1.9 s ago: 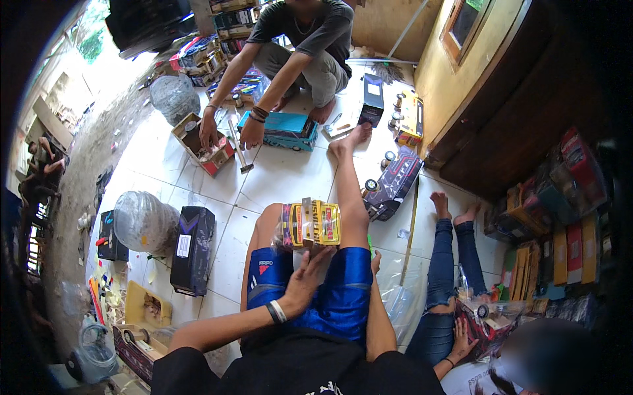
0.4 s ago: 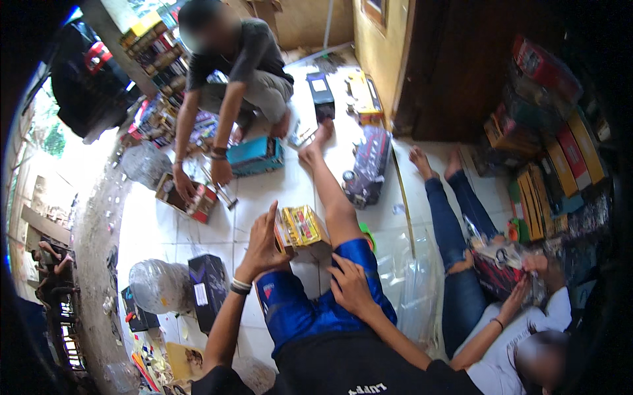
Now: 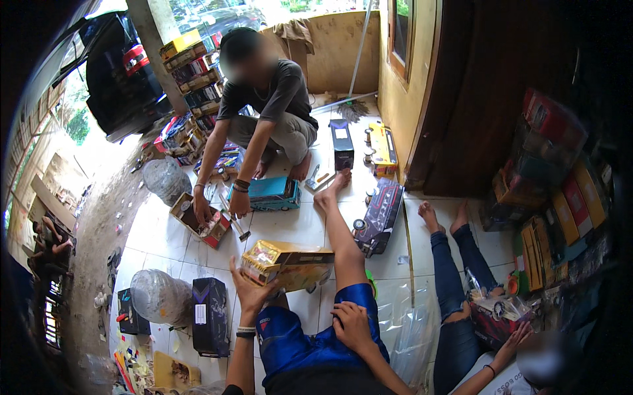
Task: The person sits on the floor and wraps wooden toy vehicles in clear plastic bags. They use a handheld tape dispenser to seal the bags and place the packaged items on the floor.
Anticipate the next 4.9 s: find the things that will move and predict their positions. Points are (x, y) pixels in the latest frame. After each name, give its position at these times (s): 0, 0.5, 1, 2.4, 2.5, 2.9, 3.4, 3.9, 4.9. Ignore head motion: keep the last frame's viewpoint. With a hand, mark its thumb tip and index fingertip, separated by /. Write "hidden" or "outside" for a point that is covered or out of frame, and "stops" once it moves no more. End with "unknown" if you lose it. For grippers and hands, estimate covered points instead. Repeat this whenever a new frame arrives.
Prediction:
yellow toy bus wrapped in plastic: (287, 267) (250, 282) (266, 268) (380, 281) (375, 281) (269, 304) (200, 323) (213, 350) (250, 314)
left hand: (278, 282)/(234, 256) (212, 309)/(199, 294) (271, 296)/(267, 288) (318, 326)/(313, 293) (319, 326)/(312, 289) (256, 325)/(266, 305) (202, 337)/(210, 324) (216, 363)/(220, 354) (250, 320)/(238, 300)
right hand: (335, 320)/(333, 313) (321, 318)/(320, 310) (265, 304)/(266, 284) (381, 318)/(379, 298) (379, 318)/(376, 297) (309, 322)/(309, 290) (338, 298)/(335, 296) (342, 294)/(336, 293) (349, 288)/(342, 286)

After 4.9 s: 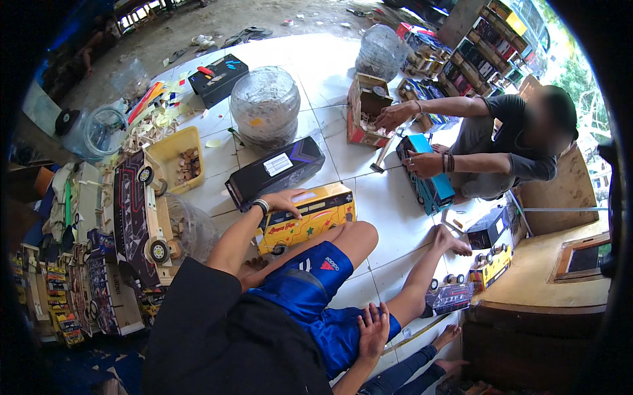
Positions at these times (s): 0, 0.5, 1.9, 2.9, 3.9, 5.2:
dark purple wooden toy truck: (448, 296) (448, 296) (448, 296) (439, 296) (479, 309) (412, 256)
left hand: (299, 220)/(310, 193) (290, 210)/(292, 199) (240, 181)/(242, 146) (241, 191)/(236, 166) (271, 197)/(274, 189) (342, 305)/(347, 305)
right hand: (386, 315)/(382, 304) (384, 312)/(380, 301) (401, 330)/(402, 317) (402, 302)/(405, 302) (508, 299)/(504, 307) (422, 239)/(426, 230)

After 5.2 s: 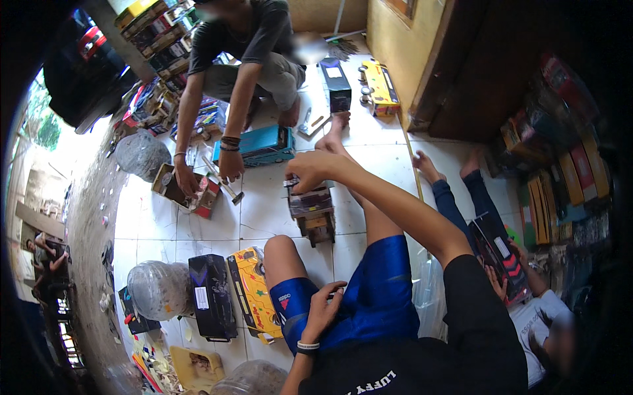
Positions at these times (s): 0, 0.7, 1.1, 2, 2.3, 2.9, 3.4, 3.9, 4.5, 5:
clear plastic bag: hidden hidden (421, 279) (426, 267) (460, 213) (456, 201) (417, 252) (355, 286) (392, 260) (401, 229)
left hand: (341, 291)/(345, 284) (344, 293)/(346, 287) (343, 293)/(346, 286) (346, 294)/(348, 287) (350, 292)/(352, 286) (410, 330)/(410, 272) (387, 277)/(389, 275) (319, 306)/(332, 309) (376, 247)/(369, 262) (362, 203)/(363, 203)
right hand: (297, 193)/(293, 181) (303, 187)/(284, 178) (418, 226)/(426, 223) (437, 249)/(448, 242) (494, 220)/(502, 216) (519, 209)/(516, 213) (392, 274)/(382, 244) (422, 215)/(425, 208) (436, 234)/(441, 222) (431, 186)/(424, 186)

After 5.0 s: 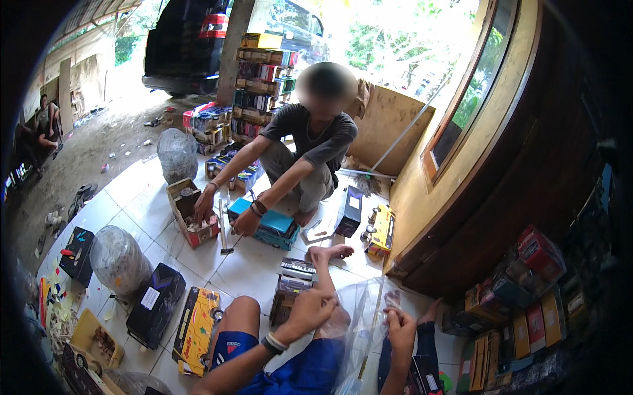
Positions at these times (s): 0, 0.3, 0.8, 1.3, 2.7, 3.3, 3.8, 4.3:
clear plastic bag: (354, 331) (365, 248) (344, 191) (301, 248) (296, 258) (288, 269) (270, 286) (284, 285)
left hand: (334, 302)/(333, 303) (330, 205)/(331, 197) (275, 251)/(279, 239) (252, 279)/(261, 273) (273, 251)/(280, 249) (266, 282)/(262, 285) (263, 317)/(263, 322) (267, 317)/(268, 318)
right hand: (388, 312)/(383, 310) (416, 232)/(408, 234) (361, 271)/(362, 258) (316, 303)/(317, 298) (303, 304)/(303, 301) (304, 307)/(304, 308) (304, 318)/(302, 319) (301, 317)/(300, 321)

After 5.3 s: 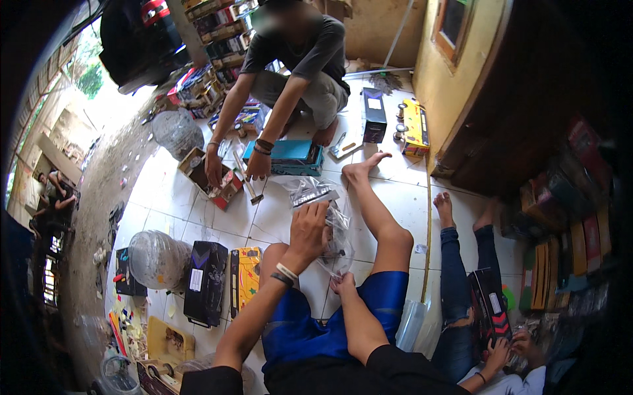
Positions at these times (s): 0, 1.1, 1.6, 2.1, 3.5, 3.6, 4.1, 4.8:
dark purple wooden toy truck: (322, 219) (356, 201) (338, 201) (345, 176) (359, 232) (357, 235) (346, 185) (364, 242)
clear plastic bag: (324, 225) (333, 172) (334, 163) (339, 150) (340, 186) (345, 188) (338, 165) (349, 214)
left hand: (321, 230)/(327, 202) (223, 202)/(228, 212) (218, 120)/(221, 126) (210, 141)/(216, 145) (212, 151)/(203, 148) (219, 142)/(212, 140) (221, 151)/(210, 152) (221, 202)/(214, 202)
right hand: (346, 270)/(341, 271) (407, 48)/(412, 39) (437, 93)/(440, 91) (462, 89)/(458, 83) (528, 131)/(527, 122) (512, 122)/(511, 114) (508, 123)/(507, 114) (532, 106)/(533, 89)

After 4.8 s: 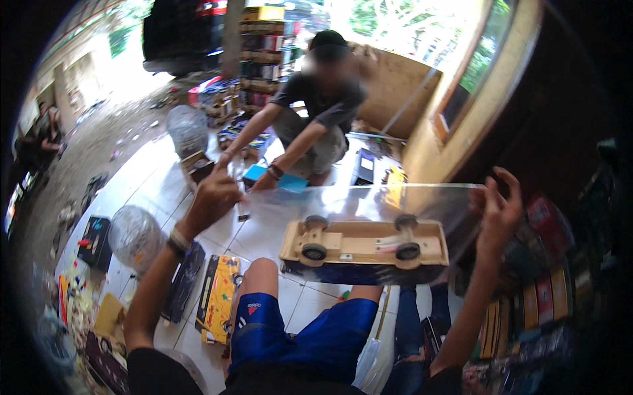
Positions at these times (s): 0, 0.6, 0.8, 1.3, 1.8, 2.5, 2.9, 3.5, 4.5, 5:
dark purple wooden toy truck: (363, 251) (354, 259) (324, 272) (297, 264) (299, 260) (299, 257) (300, 273) (294, 263) (301, 272) (303, 272)
clear plastic bag: (363, 225) (351, 266) (323, 276) (298, 282) (303, 284) (301, 281) (301, 301) (297, 289) (309, 296) (309, 297)
left hand: (245, 200)/(240, 199) (302, 358)/(304, 355) (303, 379)/(302, 374) (293, 223)/(284, 220) (305, 220)/(299, 210) (254, 183)/(264, 180) (282, 291)/(279, 269) (246, 238)/(264, 215) (299, 237)/(303, 231) (305, 243)/(308, 237)
right hand: (489, 180)/(493, 170) (403, 179)/(401, 171) (368, 223)/(364, 217) (309, 351)/(286, 340) (322, 351)/(294, 338) (396, 250)/(384, 228) (325, 287)/(312, 274) (328, 251)/(322, 228) (311, 259)/(306, 237) (312, 275)/(307, 249)

